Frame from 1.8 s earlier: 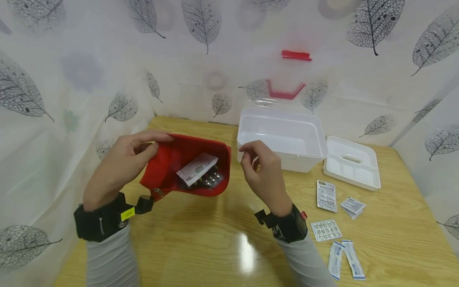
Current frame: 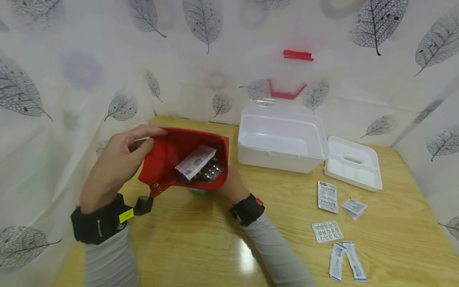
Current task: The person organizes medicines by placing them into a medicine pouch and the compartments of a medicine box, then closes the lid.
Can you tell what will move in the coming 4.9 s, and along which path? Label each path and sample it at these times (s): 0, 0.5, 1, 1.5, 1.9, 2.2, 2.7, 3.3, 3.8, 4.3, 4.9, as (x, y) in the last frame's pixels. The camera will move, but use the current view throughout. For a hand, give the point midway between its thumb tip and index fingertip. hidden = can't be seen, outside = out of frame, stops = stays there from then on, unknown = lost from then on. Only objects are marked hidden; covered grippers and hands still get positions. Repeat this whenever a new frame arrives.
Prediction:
red zip pouch: (185, 159) (184, 157) (187, 159) (190, 161) (188, 160) (190, 160) (200, 166) (202, 167) (207, 161) (208, 162) (223, 163)
light blue packet: (199, 191) (218, 189) (241, 185) (241, 202) (208, 181) (203, 181) (200, 183) (200, 178) (223, 158) stops
left hand: (159, 137) (158, 136) (161, 136) (167, 139) (172, 140) (177, 142) (188, 149) (190, 148) (189, 145) (190, 143) (208, 146)
right hand: (212, 177) (226, 180) (251, 184) (252, 191) (223, 176) (218, 173) (212, 173) (206, 174) (188, 196) (187, 193) (193, 182)

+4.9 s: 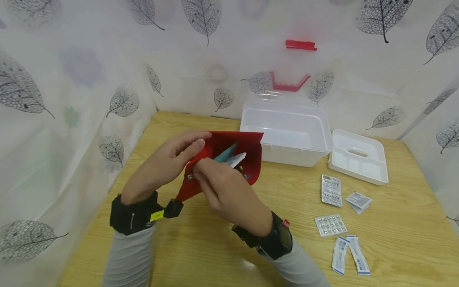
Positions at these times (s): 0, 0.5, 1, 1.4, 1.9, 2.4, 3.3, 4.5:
red zip pouch: (222, 158) (231, 181) (226, 176) (218, 161) (223, 161) (226, 155) (237, 162) (175, 140)
left hand: (208, 142) (218, 157) (209, 155) (204, 147) (194, 138) (187, 135) (204, 152) (142, 133)
right hand: (192, 178) (205, 167) (209, 162) (221, 156) (248, 158) (285, 160) (294, 159) (281, 162)

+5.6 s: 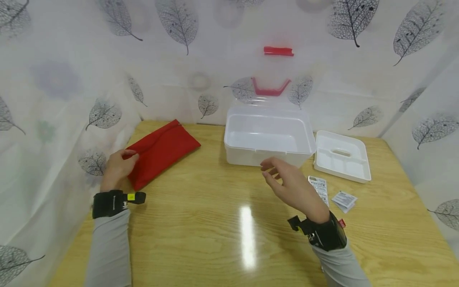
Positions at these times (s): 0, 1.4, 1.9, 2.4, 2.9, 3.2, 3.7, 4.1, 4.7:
red zip pouch: (159, 153) (260, 116) (268, 132) (266, 142) (264, 144) (264, 145) (261, 141) stops
left hand: (134, 152) (235, 102) (256, 118) (251, 138) (246, 146) (249, 141) (257, 148) (247, 156) (314, 179)
right hand: (262, 170) (268, 173) (264, 179) (262, 183) (263, 180) (265, 177) (269, 175) (277, 174) (354, 170)

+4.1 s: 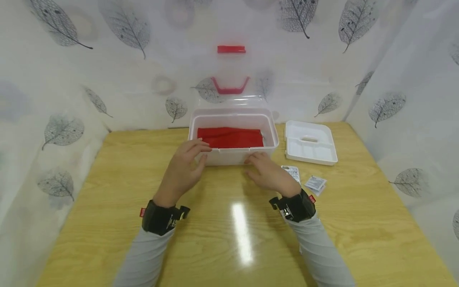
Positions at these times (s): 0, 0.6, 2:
left hand: (212, 155) (283, 169) unknown
right hand: (246, 168) (316, 156) unknown

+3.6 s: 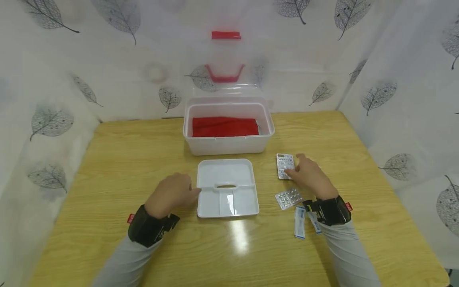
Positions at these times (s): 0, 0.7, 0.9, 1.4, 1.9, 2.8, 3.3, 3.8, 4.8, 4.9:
green capsule blister pack: (285, 166) (275, 171) (254, 167) (222, 169) (221, 173) (226, 169) stops
silver round-tablet blister pack: (289, 199) (289, 199) (289, 199) (289, 199) (289, 199) (289, 199) (286, 199) (286, 190) (249, 185) (249, 190)
right hand: (292, 164) (278, 167) (260, 165) (229, 170) (227, 176) (278, 186) (285, 200) (282, 190) (245, 184) (244, 184)

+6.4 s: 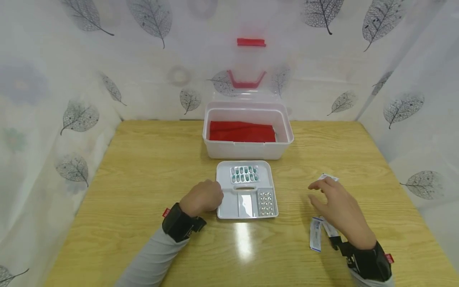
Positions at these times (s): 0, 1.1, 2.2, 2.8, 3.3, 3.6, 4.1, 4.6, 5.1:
small square wipe packets: (328, 178) (325, 181) (247, 197) (230, 203) stops
right hand: (308, 193) (322, 183) (247, 202) (229, 209) (225, 206) (227, 206) (242, 202) (282, 210) (310, 223)

